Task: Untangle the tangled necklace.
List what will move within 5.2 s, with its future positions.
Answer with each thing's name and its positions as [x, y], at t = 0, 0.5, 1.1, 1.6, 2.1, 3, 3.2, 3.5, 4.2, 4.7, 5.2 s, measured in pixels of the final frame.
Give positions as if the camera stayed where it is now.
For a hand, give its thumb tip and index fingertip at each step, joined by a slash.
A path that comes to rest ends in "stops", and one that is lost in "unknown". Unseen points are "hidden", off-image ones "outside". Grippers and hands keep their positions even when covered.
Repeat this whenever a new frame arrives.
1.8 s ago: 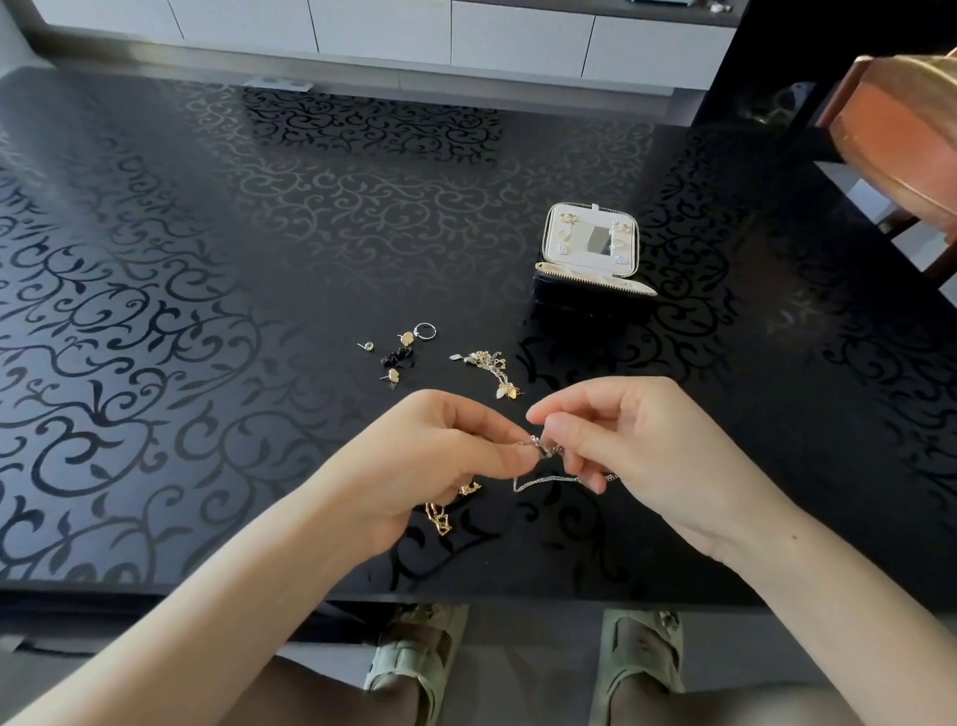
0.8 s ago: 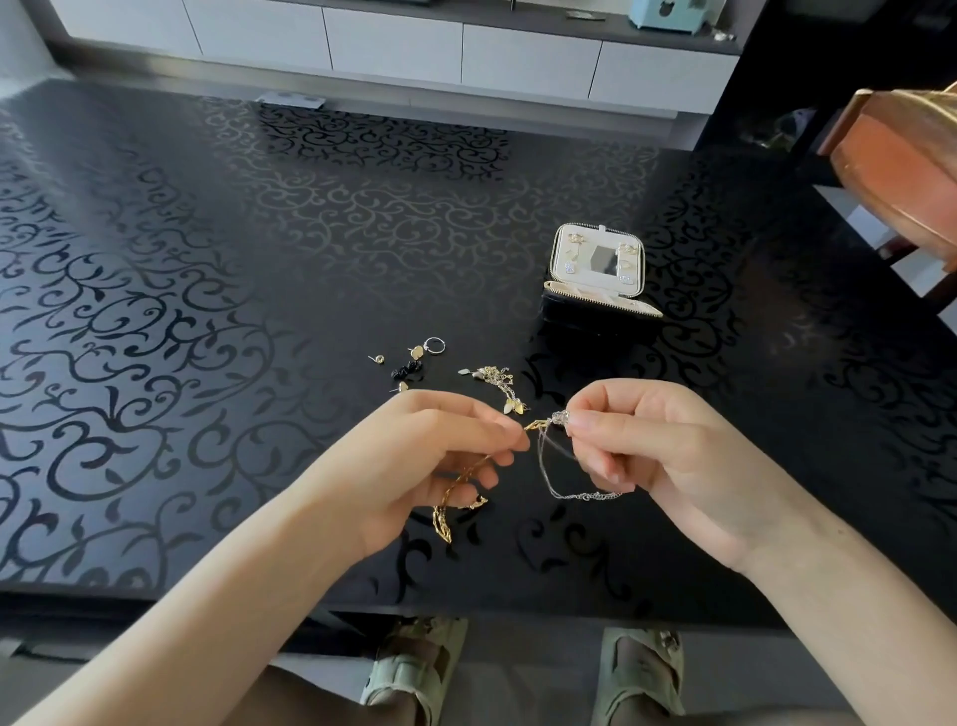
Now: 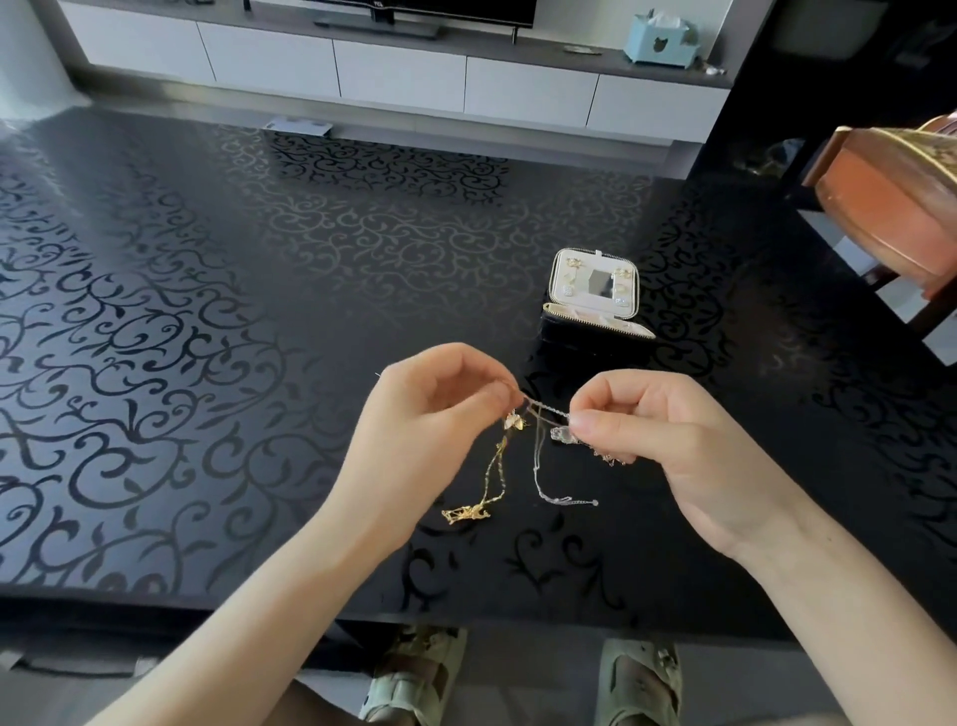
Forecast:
thin silver necklace: [540, 457] [528, 449] [563, 392] [567, 395] [572, 397] [556, 450] [558, 442] [553, 462] [532, 472] [553, 476] [555, 478]
gold necklace with pendant: [481, 497] [469, 509] [466, 508] [457, 508] [443, 504] [445, 507] [446, 506] [448, 507] [457, 510] [469, 530] [482, 524]
left hand: [511, 386]/[523, 393] [496, 370]/[511, 385] [519, 374]/[543, 435] [504, 392]/[514, 429] [465, 391]/[458, 416] [454, 395]/[455, 445] [456, 388]/[475, 432] [463, 386]/[487, 434] [488, 399]/[521, 454] [538, 418]/[576, 485] [563, 421]/[570, 479]
right hand: [572, 426]/[584, 450] [597, 391]/[615, 448] [625, 345]/[613, 406] [673, 351]/[616, 360] [688, 401]/[606, 375] [661, 425]/[613, 381] [651, 455]/[600, 468] [622, 488]/[563, 486] [535, 538]/[584, 395] [537, 501]/[518, 447] [554, 461]/[542, 469]

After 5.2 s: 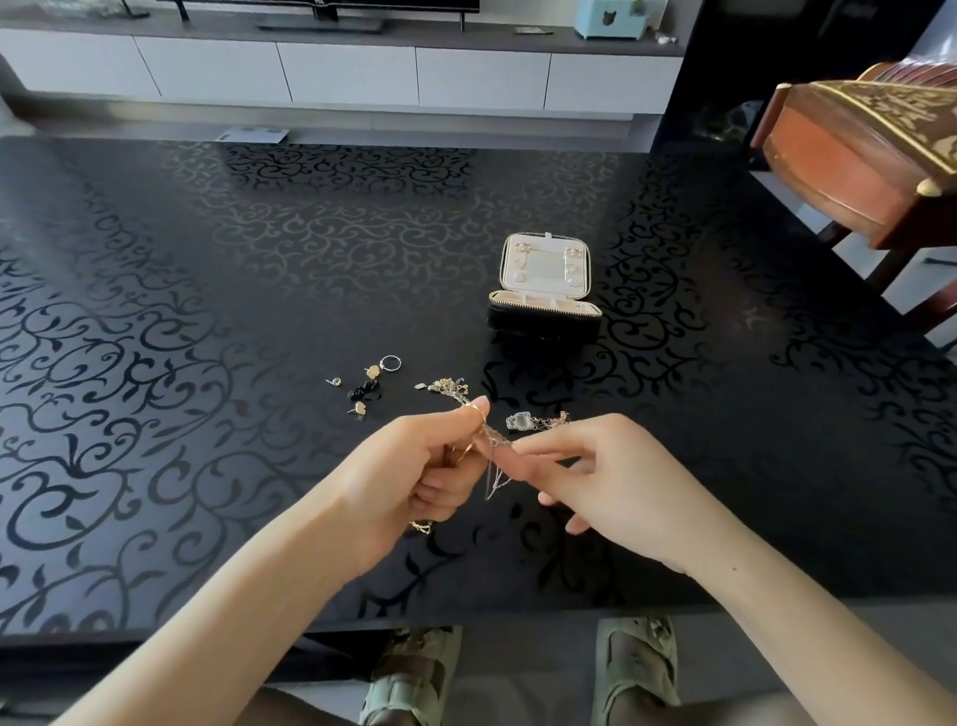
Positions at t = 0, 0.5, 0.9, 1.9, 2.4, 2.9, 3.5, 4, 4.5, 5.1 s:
thin silver necklace: [498, 469] [501, 457] [510, 448] [494, 458] [501, 457] [501, 466] [510, 502] [495, 508] [512, 485] [510, 504]
gold necklace with pendant: [425, 522] [426, 523] [421, 526] [420, 519] [417, 519] [413, 519] [405, 511] [407, 513] [411, 508] [418, 513]
left hand: [495, 410]/[514, 467] [497, 401]/[514, 487] [487, 420]/[515, 486] [472, 409]/[474, 497] [497, 407]/[492, 502] [462, 410]/[489, 480] [424, 401]/[461, 438] [434, 412]/[458, 454] [465, 382]/[445, 422] [462, 375]/[486, 445]
right hand: [495, 452]/[487, 461] [515, 441]/[509, 453] [548, 418]/[535, 425] [521, 464]/[487, 460] [490, 443]/[476, 420] [510, 428]/[510, 444] [501, 455]/[509, 464] [538, 437]/[555, 449] [534, 415]/[549, 452] [543, 415]/[558, 451]

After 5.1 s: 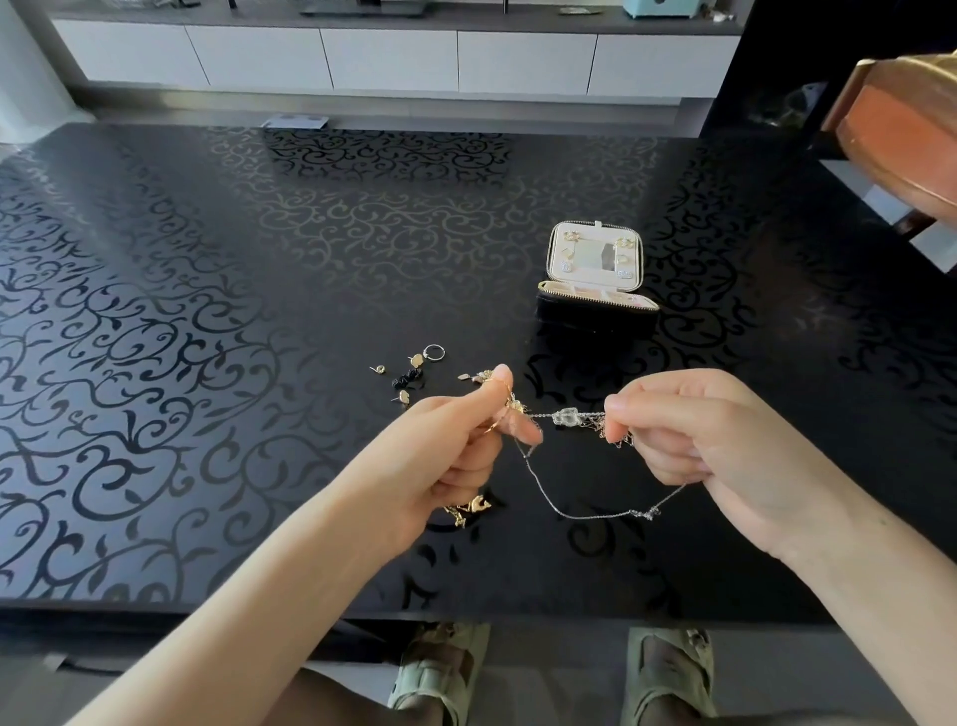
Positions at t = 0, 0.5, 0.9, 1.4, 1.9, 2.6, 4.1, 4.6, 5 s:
thin silver necklace: [565, 506] [591, 494] [562, 493] [558, 501] [556, 499] [566, 482] [575, 460] stops
gold necklace with pendant: [467, 509] [460, 506] [462, 505] [469, 509] [465, 508] [466, 509] [472, 445] [488, 449] [471, 471]
left hand: [515, 368]/[540, 442] [491, 365]/[508, 465] [504, 374]/[510, 471] [535, 379]/[522, 482] [528, 373]/[524, 485] [500, 404]/[519, 460] [449, 367]/[470, 410] [465, 432]/[524, 398] [512, 438]/[524, 437]
right hand: [605, 414]/[621, 453] [631, 398]/[663, 432] [574, 443]/[581, 471] [519, 421]/[513, 432] [518, 428]/[508, 415] [550, 431]/[544, 460] [569, 385]/[575, 399] [550, 385]/[555, 397] [574, 367]/[574, 374]

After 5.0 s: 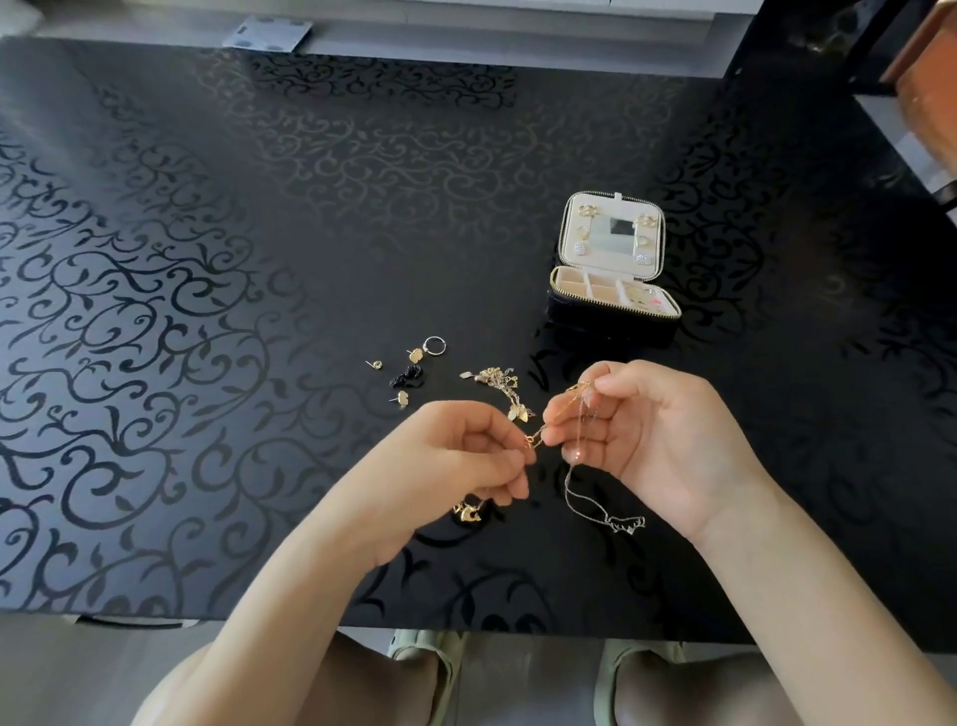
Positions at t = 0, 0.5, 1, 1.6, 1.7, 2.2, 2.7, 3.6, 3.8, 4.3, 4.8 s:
gold necklace with pendant: [476, 503] [485, 467] [489, 467] [489, 467] [489, 468] [508, 461] [487, 467] [495, 466] [487, 469] [486, 467] [515, 457]
left hand: [518, 464]/[532, 467] [517, 425]/[522, 445] [516, 424]/[519, 449] [512, 407]/[518, 433] [513, 409]/[520, 434] [505, 436]/[511, 461] [508, 430]/[510, 447] [505, 408]/[512, 430] [508, 402]/[510, 429] [478, 444]/[483, 466] [512, 503]/[529, 507]
right hand: [589, 394]/[590, 409] [537, 439]/[494, 425] [511, 429]/[509, 459] [520, 421]/[524, 458] [523, 423]/[525, 454] [519, 425]/[517, 454] [514, 423]/[503, 436] [522, 413]/[510, 431] [518, 404]/[504, 415] [544, 403]/[524, 403] [548, 425]/[515, 415]

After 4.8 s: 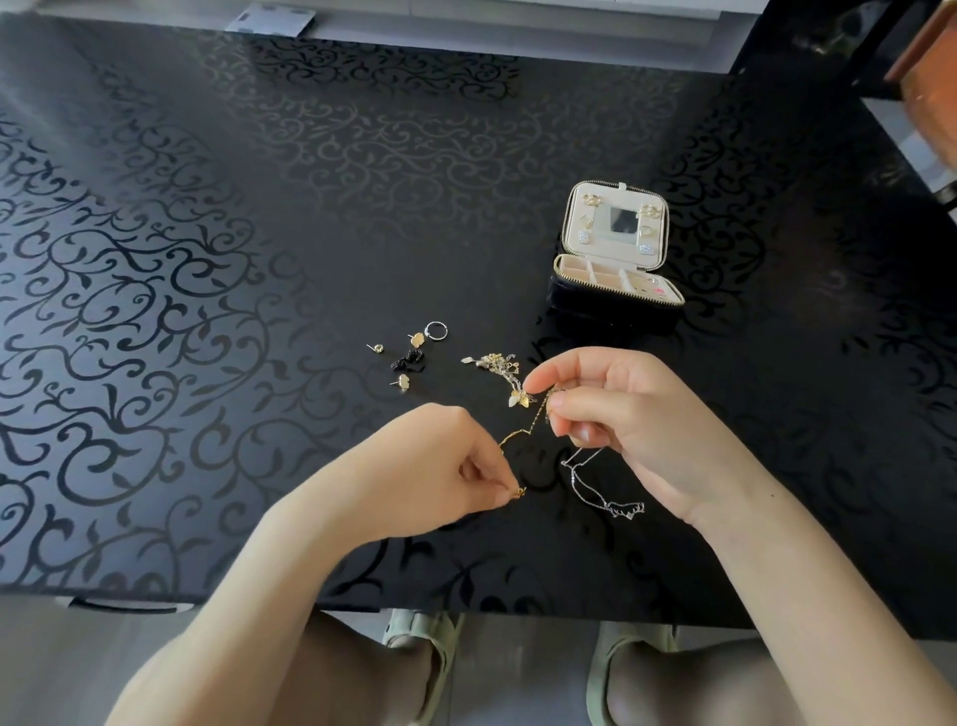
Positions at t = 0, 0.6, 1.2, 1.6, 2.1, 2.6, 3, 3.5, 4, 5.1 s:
thin silver necklace: [592, 491] [595, 497] [604, 492] [601, 496] [605, 488] [598, 479] [607, 486] [597, 485] [597, 497] [578, 511]
gold necklace with pendant: [516, 442] [510, 445] [478, 462] [435, 417] [479, 477] [475, 473] [471, 470] hidden hidden [460, 453]
left hand: [512, 488]/[529, 492] [516, 418]/[540, 397] [434, 426]/[464, 431] [560, 403]/[577, 393] [533, 410]/[539, 437] [537, 394]/[552, 416] [489, 391]/[494, 415] [570, 450]/[566, 374] [558, 420]/[561, 428] [561, 387]/[574, 421]
right hand: [550, 410]/[517, 399] [542, 442]/[514, 398] [561, 447]/[540, 410] [538, 447]/[541, 394] [564, 438]/[556, 436] [573, 411]/[578, 424] [579, 414]/[580, 429] [576, 392]/[563, 407] [596, 412]/[583, 403] [638, 424]/[586, 452]

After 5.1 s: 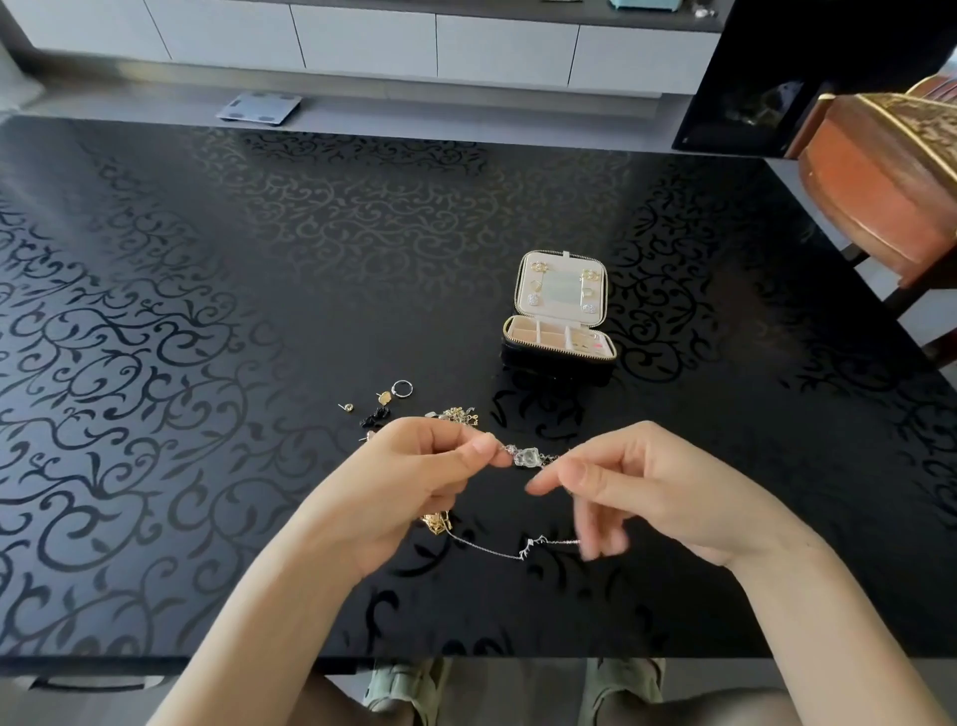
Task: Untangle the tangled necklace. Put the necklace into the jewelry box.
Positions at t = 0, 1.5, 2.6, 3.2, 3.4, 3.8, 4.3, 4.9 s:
thin silver necklace: [516, 546] [505, 522] [665, 489] [678, 271] [633, 312] [624, 331] [632, 323] [715, 233]
small black jewelry box with mirror flap: [561, 314] [561, 314] [561, 314] [560, 318] [566, 324] [563, 331] [562, 321] [558, 337]
left hand: [498, 437]/[511, 467] [508, 434]/[514, 460] [657, 168]/[659, 253] [545, 249]/[543, 236] [550, 276]/[549, 251] [528, 301]/[540, 263] [526, 268]/[558, 266] [547, 299]/[547, 284]
right hand: [556, 466]/[520, 493] [494, 464]/[499, 473] [736, 203]/[718, 233] [671, 155]/[661, 157] [602, 227]/[584, 229] [582, 250]/[561, 260] [583, 276]/[579, 288] [691, 114]/[682, 123]

